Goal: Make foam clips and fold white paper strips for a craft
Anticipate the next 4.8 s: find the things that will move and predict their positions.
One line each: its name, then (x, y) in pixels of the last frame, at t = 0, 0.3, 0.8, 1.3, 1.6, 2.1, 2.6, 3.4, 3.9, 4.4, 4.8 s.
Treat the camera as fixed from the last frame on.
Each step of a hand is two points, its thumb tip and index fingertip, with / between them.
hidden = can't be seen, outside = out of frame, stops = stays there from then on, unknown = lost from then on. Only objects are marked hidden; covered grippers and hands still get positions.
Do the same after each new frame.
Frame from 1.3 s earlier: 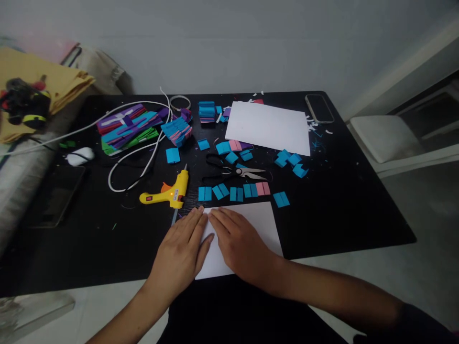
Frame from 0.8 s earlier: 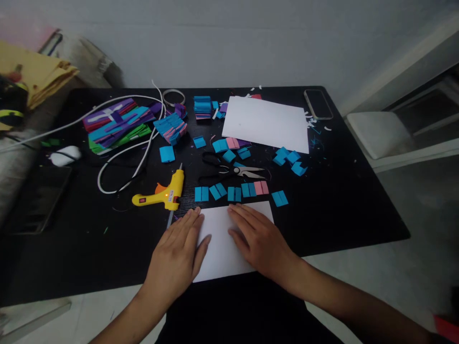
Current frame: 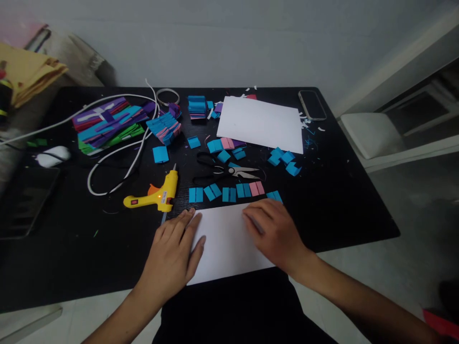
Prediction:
white paper sheet, folded: (225, 242) (226, 247) (227, 246) (229, 244) (231, 244) (232, 244) (231, 244) (230, 244) (228, 250) (228, 243) (225, 229)
left hand: (201, 237)/(203, 215) (201, 244)/(207, 223) (202, 242)/(207, 223) (202, 242)/(208, 222) (223, 223)/(220, 228) (215, 208)/(206, 225) (183, 215)/(175, 232) (213, 242)/(220, 220) (207, 251)/(216, 231) (210, 287)/(227, 276) (202, 259)/(206, 265)
right hand: (246, 213)/(241, 214) (215, 214)/(220, 220) (243, 207)/(249, 218) (273, 200)/(282, 214) (249, 213)/(249, 216) (243, 216)/(245, 220) (244, 216)/(245, 220) (255, 225)/(248, 209) (273, 211)/(268, 202) (288, 189)/(281, 185) (270, 203)/(255, 194)

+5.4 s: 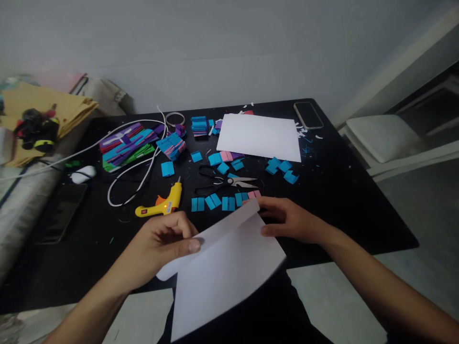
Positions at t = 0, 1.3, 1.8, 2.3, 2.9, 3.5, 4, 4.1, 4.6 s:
white paper sheet, folded: (222, 263) (225, 207) (230, 193) (201, 275) (228, 260) (225, 259) (234, 256) stops
left hand: (201, 242)/(183, 250) (190, 211)/(182, 205) (194, 217)/(192, 202) (136, 251)/(143, 247) (189, 221)/(189, 225) (211, 242)/(214, 229) (225, 248)/(228, 229) (229, 246)/(231, 225) (233, 248)/(227, 223)
right hand: (258, 231)/(242, 207) (258, 200)/(262, 190) (269, 201)/(271, 185) (318, 164)/(309, 166) (243, 223)/(243, 232) (242, 241)/(228, 232) (261, 231)/(249, 219) (261, 228)/(251, 219) (232, 217)/(235, 223)

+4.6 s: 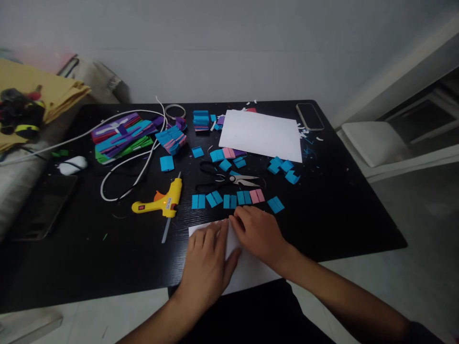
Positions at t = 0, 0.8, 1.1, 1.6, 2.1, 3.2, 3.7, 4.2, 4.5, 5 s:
white paper sheet, folded: (235, 255) (232, 255) (233, 257) (232, 256) (231, 256) (239, 239) (246, 281) (247, 278) (237, 270) (238, 259)
left hand: (234, 246)/(228, 221) (232, 246)/(228, 223) (237, 220)/(232, 227) (211, 220)/(201, 233) (178, 224)/(170, 238) (216, 274)/(214, 273) (235, 244)/(244, 208) (228, 216)/(231, 211) (214, 211)/(214, 210) (229, 243)/(234, 217)
right hand: (233, 215)/(236, 221) (266, 206)/(271, 218) (247, 219)/(249, 225) (248, 221)/(249, 224) (248, 221)/(248, 224) (264, 213)/(272, 204) (246, 211)/(241, 216) (253, 210)/(250, 203) (267, 207)/(257, 206) (246, 238)/(238, 214)

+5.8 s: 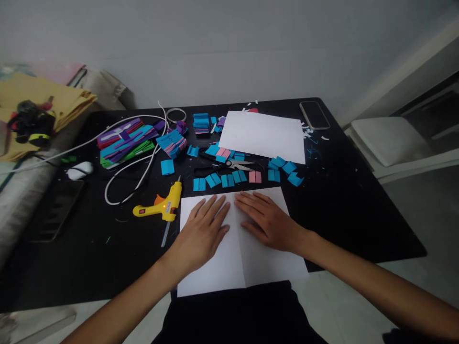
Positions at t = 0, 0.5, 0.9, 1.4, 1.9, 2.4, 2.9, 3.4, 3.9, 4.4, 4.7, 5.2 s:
left hand: (227, 227)/(230, 205) (230, 235)/(233, 206) (231, 234)/(234, 205) (231, 234)/(233, 205) (231, 234)/(233, 205) (231, 235)/(231, 206) (230, 234)/(231, 206) (229, 234)/(230, 206) (228, 237)/(226, 208) (227, 241)/(221, 210) (225, 242)/(219, 211) unknown
right hand: (244, 222)/(232, 201) (245, 220)/(229, 202) (246, 221)/(230, 201) (246, 222)/(231, 200) (246, 222)/(231, 199) (245, 222)/(231, 200) (246, 221)/(232, 200) (247, 220)/(234, 199) (250, 224)/(244, 199) unknown

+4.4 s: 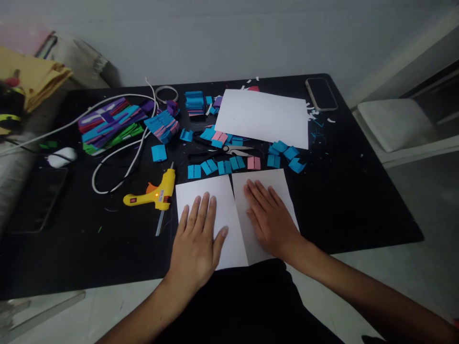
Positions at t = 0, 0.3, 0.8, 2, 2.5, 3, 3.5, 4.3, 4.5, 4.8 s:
white paper sheet, folded: (238, 220) (236, 220) hidden (215, 238) (209, 226) (220, 179) (213, 184) (207, 218) (200, 229) (209, 245)
white paper half sheet: hidden hidden (269, 214) (297, 203) (303, 190) stops
yellow hot glue gun: (156, 195) (156, 195) (156, 195) (156, 195) (156, 195) (156, 195) (156, 195) (160, 176) stops

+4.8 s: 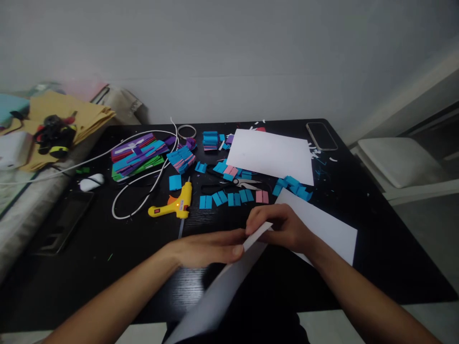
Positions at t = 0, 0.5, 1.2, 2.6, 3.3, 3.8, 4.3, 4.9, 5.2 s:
white paper sheet, folded: (222, 287) (225, 251) (221, 262) (216, 262) (212, 261) (213, 263) (214, 263) (216, 266) (221, 267)
left hand: (245, 250)/(261, 253) (248, 244)/(246, 220) (243, 222)/(242, 216) (236, 224)/(232, 222) (236, 227)/(231, 229) (236, 230)/(228, 232) (236, 229)/(228, 231) (230, 213)/(225, 222) (223, 204)/(221, 213)
right hand: (252, 239)/(248, 235) (258, 196)/(247, 195) (239, 217)/(239, 211) (240, 228)/(239, 215) (239, 233)/(240, 221) (239, 234)/(241, 225) (239, 234)/(240, 222) (241, 227)/(244, 232) (244, 219)/(246, 227)

